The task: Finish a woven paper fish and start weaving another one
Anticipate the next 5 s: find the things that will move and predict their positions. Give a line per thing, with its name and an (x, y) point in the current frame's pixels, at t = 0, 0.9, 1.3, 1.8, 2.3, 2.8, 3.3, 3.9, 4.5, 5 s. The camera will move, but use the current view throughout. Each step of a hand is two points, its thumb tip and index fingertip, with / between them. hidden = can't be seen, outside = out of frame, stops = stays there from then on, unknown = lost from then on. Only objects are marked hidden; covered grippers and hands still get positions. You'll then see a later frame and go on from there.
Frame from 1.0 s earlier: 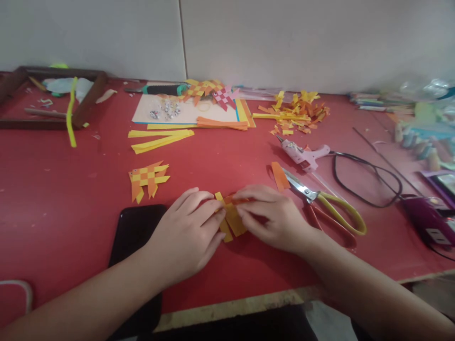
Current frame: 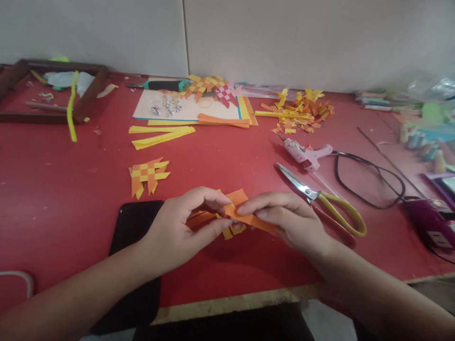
yellow and orange paper weave: (226, 216) (226, 212) (227, 207) (228, 200) (228, 198) stops
folded orange paper strip: (250, 219) (252, 218) (254, 199) (245, 202) (241, 194) (241, 195) (241, 193) (240, 192) (236, 196) (234, 197)
left hand: (224, 221)/(226, 208) (214, 218)/(223, 203) (223, 229)/(226, 195) (220, 210)/(221, 197) (210, 204)/(213, 200) (214, 211)/(221, 207) (222, 218)/(222, 205) (223, 220)/(223, 205) (221, 218)/(226, 204) (220, 217)/(229, 203)
right hand: (253, 212)/(240, 215) (243, 217)/(236, 218) (251, 196)/(249, 199) (240, 202)/(244, 194) (240, 193)/(243, 177) (238, 196)/(241, 177) (240, 195)/(241, 178) (246, 193)/(247, 177) (248, 200)/(237, 197) (249, 204)/(236, 201)

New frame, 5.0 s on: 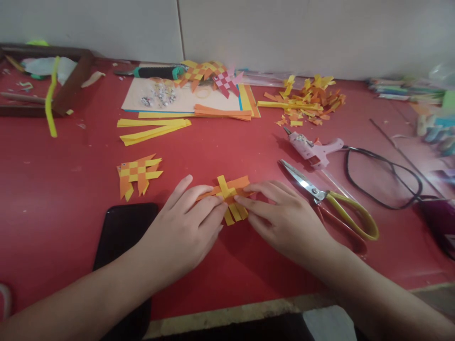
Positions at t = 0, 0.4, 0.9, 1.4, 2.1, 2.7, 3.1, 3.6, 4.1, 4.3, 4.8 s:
folded orange paper strip: (233, 199) (235, 197) (234, 198) (241, 193) (239, 194) (244, 192) (245, 193) (246, 194) (245, 193) hidden hidden
pink hot glue gun: (311, 149) (311, 149) (311, 149) (311, 149) (311, 149) (311, 149) (311, 149) (306, 150) (301, 180) (282, 191) (274, 192)
left hand: (218, 221)/(228, 205) (218, 220)/(227, 202) (225, 228)/(227, 206) (225, 228)/(224, 208) (223, 227)/(222, 208) (225, 230)/(224, 207) (225, 230)/(223, 208) stops
right hand: (250, 205)/(236, 201) (251, 205)/(237, 201) (252, 203)/(236, 202) (248, 192)/(249, 180) (238, 205)/(241, 199) (246, 191)/(253, 186) (267, 181)/(263, 180) (330, 151)/(310, 145) (312, 192)/(311, 198) (298, 199)/(298, 201) (292, 198)/(295, 207)

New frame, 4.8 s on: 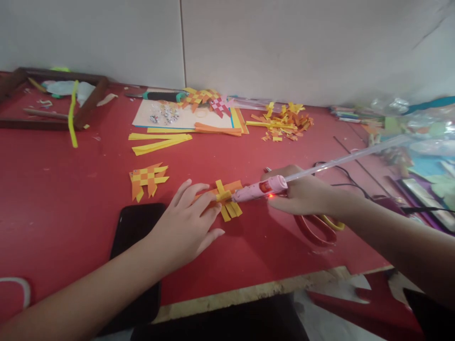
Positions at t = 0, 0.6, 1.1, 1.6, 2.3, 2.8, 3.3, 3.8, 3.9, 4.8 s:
pink hot glue gun: (261, 189) (258, 187) (252, 181) (265, 169) (278, 156) stops
right hand: (275, 195)/(277, 202) (274, 193)/(276, 201) (268, 182)/(279, 182) unknown

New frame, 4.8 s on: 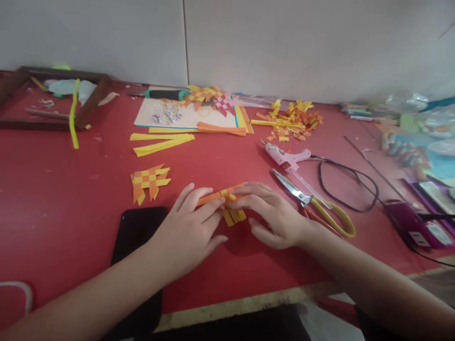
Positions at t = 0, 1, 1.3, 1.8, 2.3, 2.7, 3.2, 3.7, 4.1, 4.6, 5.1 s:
yellow and orange paper weave: (227, 202) (227, 217) (234, 226) (239, 180) (222, 214) (221, 224) (221, 227) (221, 231) (220, 234) (221, 237) (220, 230)
left hand: (224, 233)/(224, 209) (220, 204)/(219, 197) (229, 219)/(224, 222) (216, 192)/(213, 187) (218, 202)/(224, 186) (220, 212)/(228, 194) (222, 214)/(229, 203) (230, 232)/(232, 208) (230, 238)/(230, 210) (233, 239)/(232, 213) (228, 224)/(228, 204)
right hand: (255, 220)/(234, 208) (232, 202)/(239, 203) (231, 203)/(237, 189) (248, 189)/(258, 175) (231, 222)/(229, 198) (228, 231)/(218, 208) (228, 220)/(225, 216) (227, 214)/(230, 221) (225, 218)/(230, 226) (224, 215)/(229, 224) (233, 222)/(226, 218)

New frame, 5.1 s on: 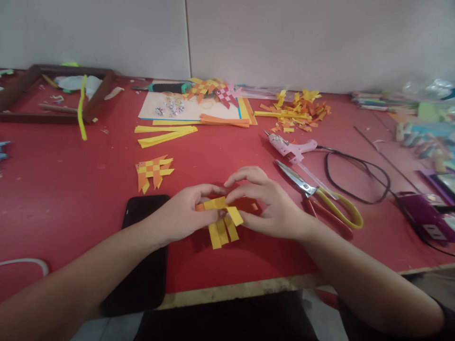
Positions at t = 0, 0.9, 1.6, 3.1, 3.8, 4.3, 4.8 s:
left hand: (230, 211)/(230, 193) (230, 211)/(227, 194) (230, 218)/(229, 192) (232, 221)/(232, 192) (231, 214)/(229, 192) (231, 218)/(230, 194) (229, 200)/(225, 185)
right hand: (235, 209)/(228, 205) (234, 207)/(231, 215) (234, 212)/(233, 218) (237, 214)/(239, 218) (237, 211)/(235, 214) (238, 206)/(236, 207) (230, 211)/(230, 201)

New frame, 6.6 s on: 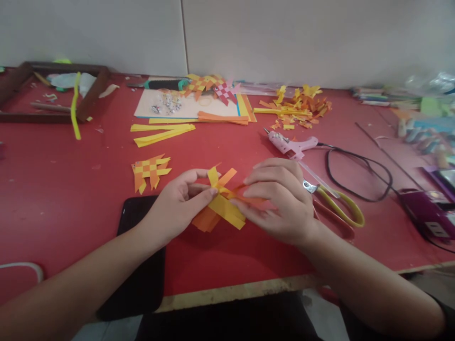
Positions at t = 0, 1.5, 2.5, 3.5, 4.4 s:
left hand: (224, 190)/(216, 180) (223, 197)/(222, 193) (206, 193)/(212, 189) (210, 208)/(214, 201) (211, 206)/(216, 206)
right hand: (237, 197)/(244, 202) (246, 186)/(246, 163) (229, 203)/(223, 205) (230, 192)/(231, 185) (237, 206)/(224, 212)

